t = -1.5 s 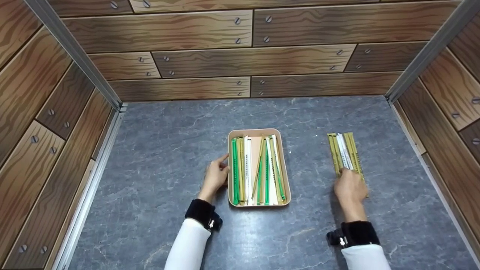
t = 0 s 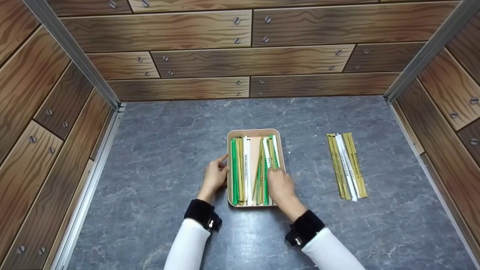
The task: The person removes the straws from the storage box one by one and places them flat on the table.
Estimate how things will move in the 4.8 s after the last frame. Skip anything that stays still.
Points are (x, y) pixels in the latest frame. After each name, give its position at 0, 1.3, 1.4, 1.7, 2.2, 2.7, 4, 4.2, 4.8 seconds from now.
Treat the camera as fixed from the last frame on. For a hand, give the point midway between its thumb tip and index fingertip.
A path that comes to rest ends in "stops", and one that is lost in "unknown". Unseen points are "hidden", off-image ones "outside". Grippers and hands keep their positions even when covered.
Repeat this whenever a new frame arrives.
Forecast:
white wrapped straw: (270, 166) (266, 167) (266, 165) (277, 163) (316, 161) (329, 165) (332, 165) stops
right hand: (279, 178) (275, 174) (275, 173) (286, 171) (324, 171) (336, 173) (337, 173) (321, 169) (279, 174)

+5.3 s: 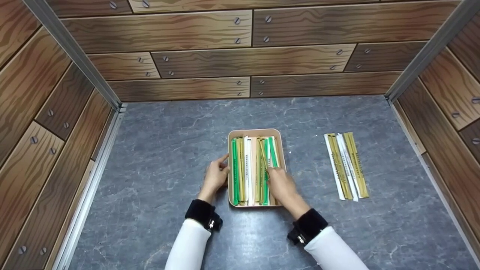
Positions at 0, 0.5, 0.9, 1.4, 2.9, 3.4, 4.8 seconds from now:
gold wrapped straw: (268, 170) (271, 168) (281, 163) (314, 164) (329, 167) stops
right hand: (274, 179) (278, 175) (290, 168) (321, 170) (332, 173) (298, 169) (271, 176)

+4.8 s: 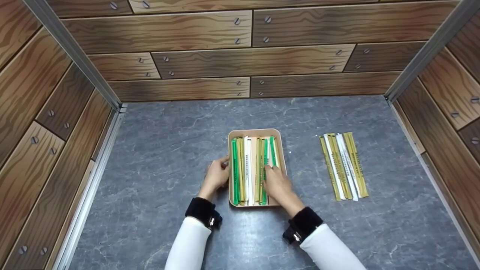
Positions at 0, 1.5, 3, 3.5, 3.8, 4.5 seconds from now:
white wrapped straw: (269, 166) (284, 157) (339, 167) stops
right hand: (271, 175) (291, 164) (346, 170) (310, 168) (286, 171) (277, 182)

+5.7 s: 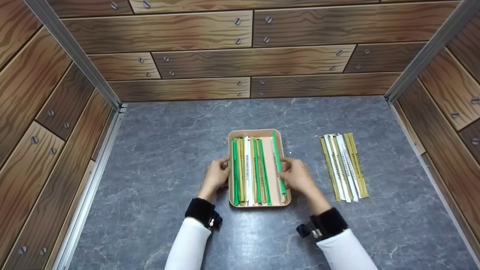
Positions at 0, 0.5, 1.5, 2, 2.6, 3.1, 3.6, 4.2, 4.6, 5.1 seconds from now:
green wrapped straw: (279, 164) (320, 159) (343, 166) stops
left hand: (237, 164) (237, 164) (237, 164) (237, 164) (237, 164) (237, 160) (251, 170) (253, 174) (250, 172) (251, 167)
right hand: (286, 169) (327, 167) (353, 171) (319, 166) (290, 159) stops

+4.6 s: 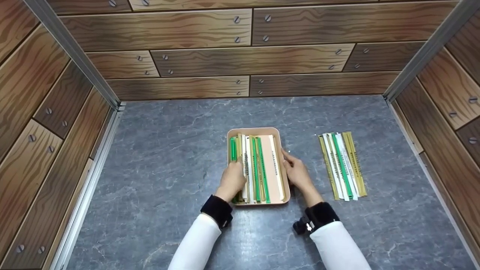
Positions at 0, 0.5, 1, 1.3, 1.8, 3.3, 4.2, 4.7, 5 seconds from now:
gold wrapped straw: (241, 163) (240, 160) (221, 159) (196, 163) (178, 173) (172, 168) stops
left hand: (248, 171) (250, 166) (232, 163) (209, 169) (189, 177) (226, 163) (250, 174) stops

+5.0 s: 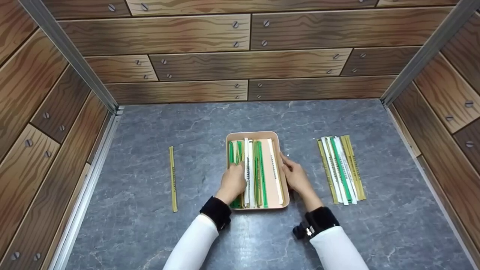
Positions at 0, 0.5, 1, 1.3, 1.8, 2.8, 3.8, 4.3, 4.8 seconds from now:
gold wrapped straw: (235, 164) (225, 162) (185, 171) (177, 175) (170, 179) stops
white wrapped straw: (247, 172) (247, 172) (247, 172) (247, 172) (247, 172) (247, 172) (245, 170) (231, 164) (181, 172)
left hand: (249, 175) (232, 163) (193, 168) (185, 169) (184, 172) (247, 167) (249, 178) (236, 172) (189, 178)

